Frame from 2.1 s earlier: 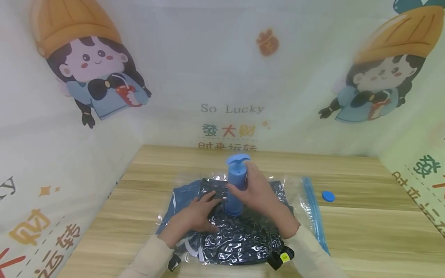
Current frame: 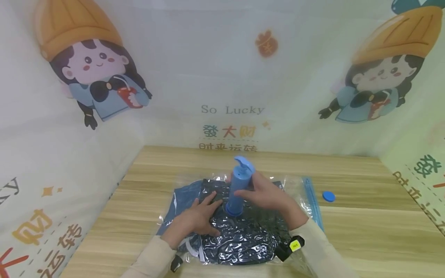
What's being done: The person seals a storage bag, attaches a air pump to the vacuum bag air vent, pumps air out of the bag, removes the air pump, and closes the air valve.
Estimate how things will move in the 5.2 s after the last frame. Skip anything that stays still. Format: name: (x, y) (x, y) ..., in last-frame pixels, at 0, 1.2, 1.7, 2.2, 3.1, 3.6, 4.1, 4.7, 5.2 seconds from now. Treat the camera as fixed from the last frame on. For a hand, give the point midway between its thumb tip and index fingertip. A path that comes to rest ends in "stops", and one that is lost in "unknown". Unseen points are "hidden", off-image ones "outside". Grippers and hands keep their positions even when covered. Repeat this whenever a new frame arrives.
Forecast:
right hand: (226, 179) (230, 169) (229, 172) (226, 175) (224, 176) (229, 168) stops

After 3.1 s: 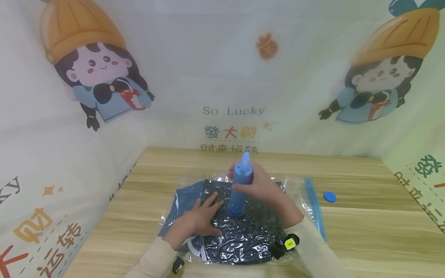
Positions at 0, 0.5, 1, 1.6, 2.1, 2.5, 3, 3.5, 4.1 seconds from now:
right hand: (226, 177) (230, 169) (229, 168) (227, 172) (228, 169) (229, 170) (227, 173) (226, 170) (230, 168)

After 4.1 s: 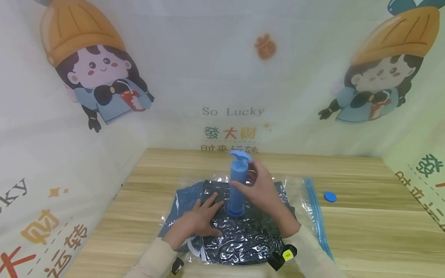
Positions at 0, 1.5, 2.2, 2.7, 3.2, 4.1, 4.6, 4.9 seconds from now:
blue hand air pump: (238, 185) (237, 182) (307, 183) (357, 198) (358, 199) (361, 202) stops
round blue valve cap: (330, 197) (330, 197) (330, 197) (330, 197) (330, 197) (327, 194) (295, 182) (261, 190)
right hand: (230, 169) (231, 169) (292, 161) (336, 181) unknown

